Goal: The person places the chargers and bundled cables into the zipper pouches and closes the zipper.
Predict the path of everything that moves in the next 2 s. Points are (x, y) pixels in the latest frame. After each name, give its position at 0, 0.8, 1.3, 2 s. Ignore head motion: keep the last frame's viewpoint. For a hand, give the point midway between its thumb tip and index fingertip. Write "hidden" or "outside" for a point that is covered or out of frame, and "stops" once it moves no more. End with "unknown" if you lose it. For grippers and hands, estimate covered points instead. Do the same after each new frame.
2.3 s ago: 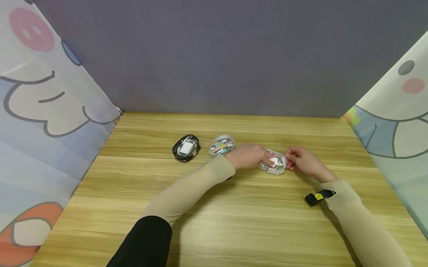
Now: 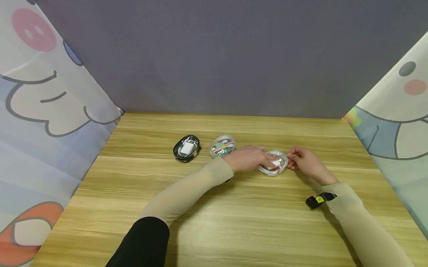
right hand: (291, 158) (296, 164) (296, 168) (293, 173)

